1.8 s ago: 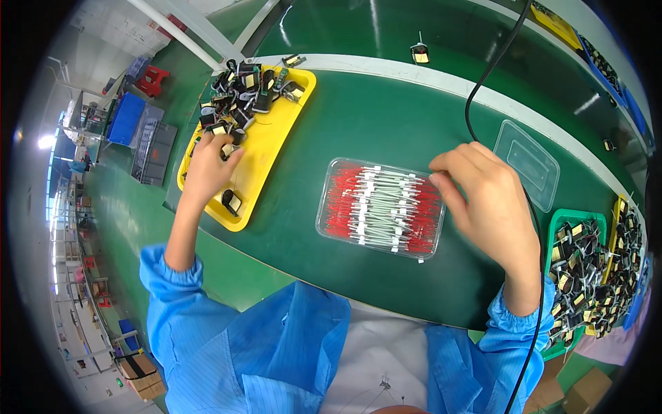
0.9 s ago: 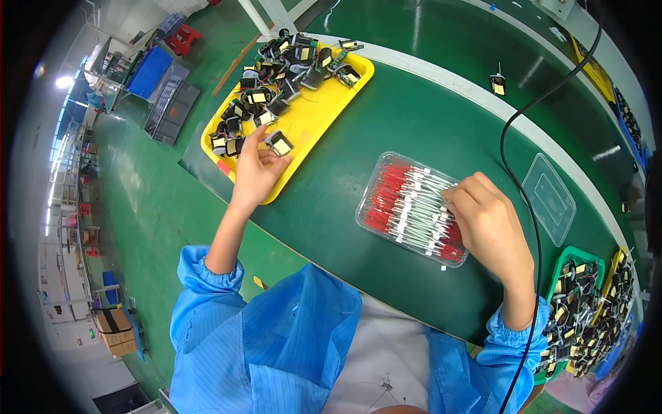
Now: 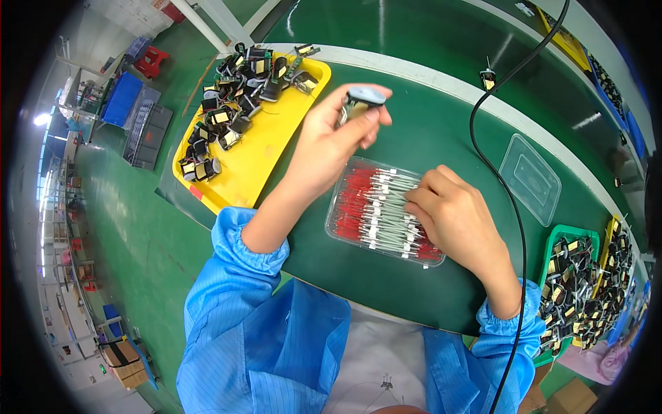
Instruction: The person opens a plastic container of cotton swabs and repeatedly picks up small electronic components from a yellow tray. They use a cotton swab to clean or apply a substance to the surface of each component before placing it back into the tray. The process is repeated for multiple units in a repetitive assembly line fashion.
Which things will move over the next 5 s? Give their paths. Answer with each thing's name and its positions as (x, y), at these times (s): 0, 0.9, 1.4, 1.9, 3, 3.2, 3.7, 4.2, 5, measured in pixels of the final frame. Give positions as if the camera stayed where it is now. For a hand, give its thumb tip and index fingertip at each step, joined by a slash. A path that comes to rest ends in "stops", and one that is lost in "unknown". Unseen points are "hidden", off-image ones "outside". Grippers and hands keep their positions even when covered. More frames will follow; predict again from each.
black electronic component with grey cap: (361, 103) (389, 158) (388, 151) (398, 178) (393, 172) (392, 172) (396, 179) stops
grey sleeved wire with red leads: hidden (469, 176) (476, 149) (480, 178) (459, 211) (452, 212) (455, 211) (446, 216) (443, 183)
left hand: (374, 118)/(382, 92) (400, 182)/(411, 136) (391, 164)/(402, 142) (404, 206)/(410, 165) (404, 210)/(407, 159) (402, 208)/(409, 158) (402, 215)/(410, 164) (401, 215)/(408, 161) (403, 202)/(407, 169)
right hand: (416, 207)/(425, 208) (471, 179)/(467, 155) (489, 159)/(478, 130) (467, 189)/(477, 166) (443, 214)/(461, 193) (437, 213)/(456, 191) (438, 214)/(458, 192) (430, 215)/(449, 198) (432, 190)/(434, 174)

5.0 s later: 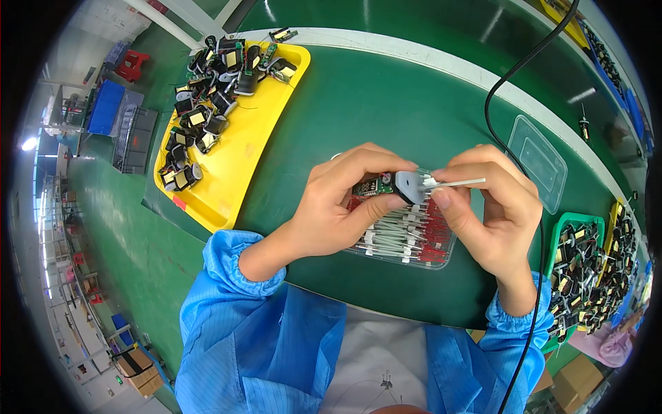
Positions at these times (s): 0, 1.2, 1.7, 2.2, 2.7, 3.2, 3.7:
black electronic component with grey cap: (393, 186) (402, 188) (394, 205) (402, 193) (397, 194) (400, 196) (401, 203)
grey sleeved wire with red leads: (451, 184) (436, 205) (434, 220) (450, 194) (446, 194) (447, 191) (449, 196)
left hand: (404, 205)/(407, 166) (402, 224)/(390, 184) (400, 247)/(396, 191) (404, 218)/(393, 179) (408, 219)/(392, 181) (405, 221)/(390, 181) (406, 231)/(391, 187)
right hand: (438, 192)/(441, 175) (418, 205)/(431, 197) (414, 220)/(426, 209) (423, 201)/(428, 187) (416, 196)/(423, 190) (425, 197)/(431, 181) (417, 207)/(427, 195)

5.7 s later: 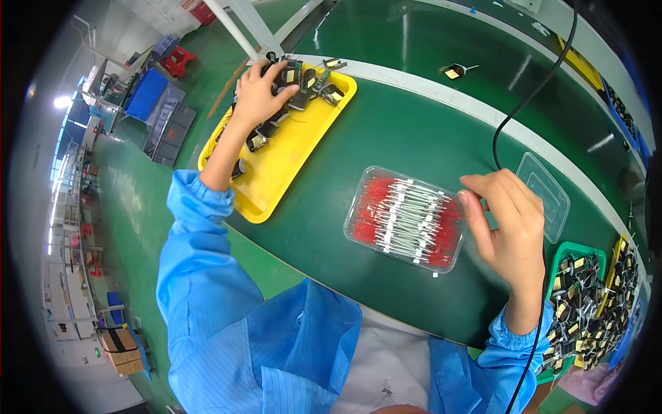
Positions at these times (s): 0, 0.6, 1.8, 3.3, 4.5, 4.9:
black electronic component with grey cap: (334, 64) (334, 64) (340, 63) (379, 136) (415, 188) (413, 190)
left hand: (292, 85)/(283, 63) (281, 159)/(283, 147) (348, 67)/(335, 58) (381, 133)/(394, 118) (416, 205)/(426, 170) (415, 208)/(426, 173)
right hand: (467, 195)/(474, 189) (466, 201)/(473, 197) (464, 209)/(473, 202) (437, 228)/(439, 224) (486, 173)/(475, 160) (479, 191)/(487, 172)

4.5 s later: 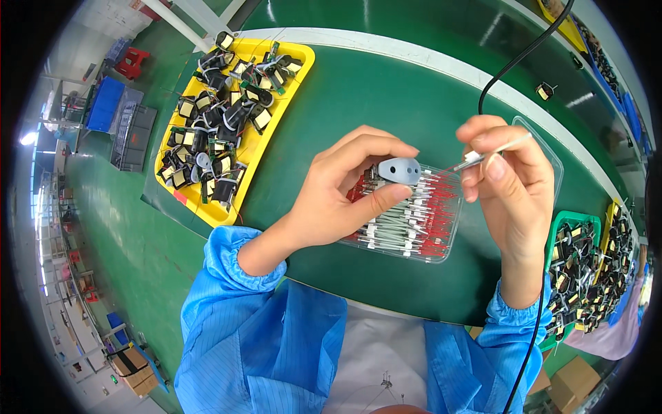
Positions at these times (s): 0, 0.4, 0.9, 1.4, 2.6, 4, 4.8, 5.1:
black electronic component with grey cap: (396, 171) (394, 174) (392, 175) (391, 172) (385, 173) (387, 179) (374, 206) (363, 203)
grey sleeved wire with red leads: (484, 156) (489, 168) (480, 207) (467, 218) (451, 223) (462, 210) (459, 186) (478, 178)
left hand: (400, 192)/(409, 150) (400, 198)/(410, 154) (399, 201)/(411, 153) (398, 198)/(410, 150) (394, 196)/(408, 152) (392, 204)/(408, 161) (398, 228)/(408, 214) (393, 220)/(402, 215)
right hand: (492, 157)/(475, 138) (483, 179)/(492, 154) (465, 210)/(487, 192) (446, 223)/(470, 206) (432, 226)/(455, 215) (444, 218)/(469, 202) (453, 196)/(452, 173) (478, 185)/(473, 164)

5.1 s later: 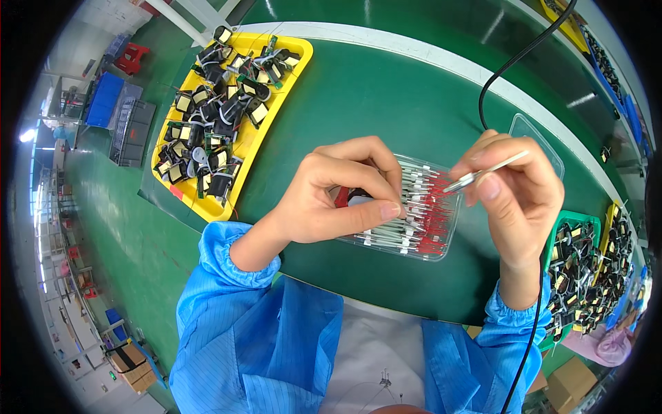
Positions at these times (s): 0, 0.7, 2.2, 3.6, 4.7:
black electronic component with grey cap: (360, 199) (384, 187) (381, 189) (387, 198) (381, 199)
grey sleeved wire with red leads: (479, 174) (487, 232) (460, 240) (432, 212) (439, 209)
left hand: (391, 216)/(400, 212) (397, 228)/(393, 164) (393, 230)/(389, 169) (402, 240)/(394, 182) (409, 231)/(385, 177)
right hand: (479, 181)/(474, 159) (468, 242)/(493, 216) (435, 249)/(464, 230) (422, 215)/(430, 198) (408, 207)/(423, 195)

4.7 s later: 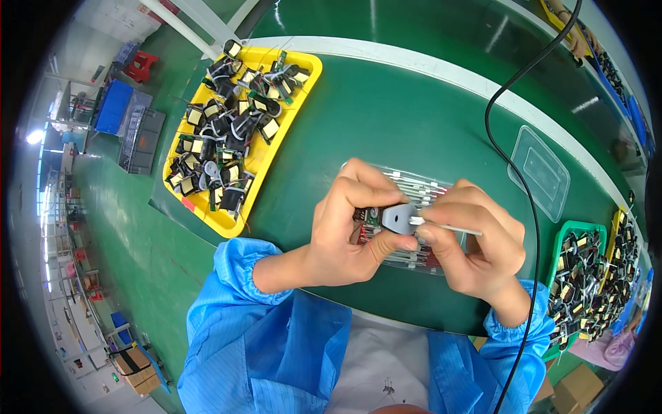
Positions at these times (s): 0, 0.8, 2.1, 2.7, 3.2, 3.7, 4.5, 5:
black electronic component with grey cap: (390, 217) (404, 198) (400, 192) (402, 204) (410, 196) (407, 33) (464, 49) (464, 49)
grey sleeved wire with red leads: (445, 227) (451, 194) (447, 182) (447, 200) (446, 173) (426, 24) (470, 34) (470, 34)
left hand: (416, 247)/(394, 196) (413, 216)/(400, 181) (411, 215)/(400, 181) (413, 228)/(404, 193) (398, 198)/(400, 183) (410, 33)/(394, 31) (281, 88)/(275, 72) (266, 128)/(246, 118)
right hand: (415, 225)/(429, 214) (429, 197)/(437, 188) (428, 195)/(435, 181) (427, 202)/(434, 201) (443, 189)/(446, 168) (506, 186)/(513, 162) (471, 197)/(474, 186) (428, 247)/(434, 238)

